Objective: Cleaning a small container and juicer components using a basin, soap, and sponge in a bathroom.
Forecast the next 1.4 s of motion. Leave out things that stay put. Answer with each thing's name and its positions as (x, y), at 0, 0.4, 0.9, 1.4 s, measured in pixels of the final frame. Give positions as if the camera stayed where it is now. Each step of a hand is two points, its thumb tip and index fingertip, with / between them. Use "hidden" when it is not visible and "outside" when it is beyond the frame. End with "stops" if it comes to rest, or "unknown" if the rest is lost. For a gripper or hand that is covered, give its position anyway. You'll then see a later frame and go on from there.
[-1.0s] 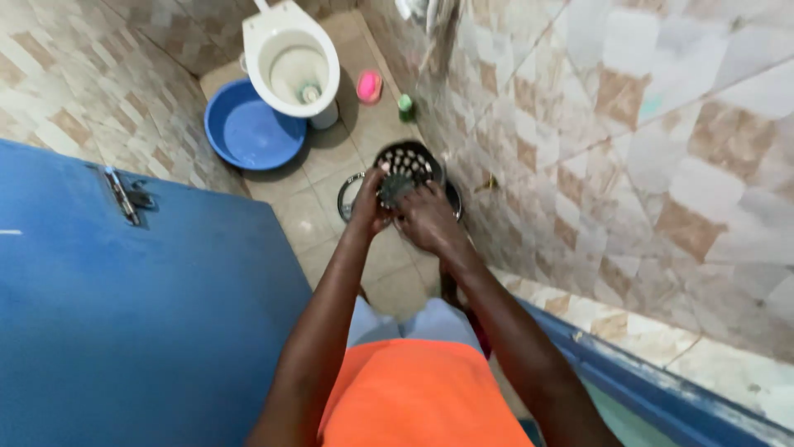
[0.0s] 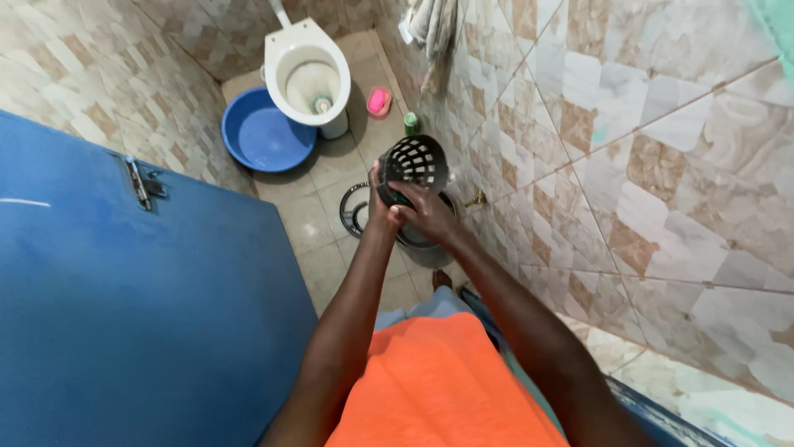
black perforated plastic basket: (412, 169) (420, 147) (416, 145) (410, 145)
green scouring sponge: (396, 195) (398, 167) (400, 153) hidden
left hand: (374, 160)/(401, 154) (380, 139)/(403, 150) (384, 138)/(401, 144) (370, 125)/(397, 127)
right hand: (390, 210)/(391, 184) (399, 188)/(398, 181) (410, 180)/(401, 174) (405, 173)/(397, 160)

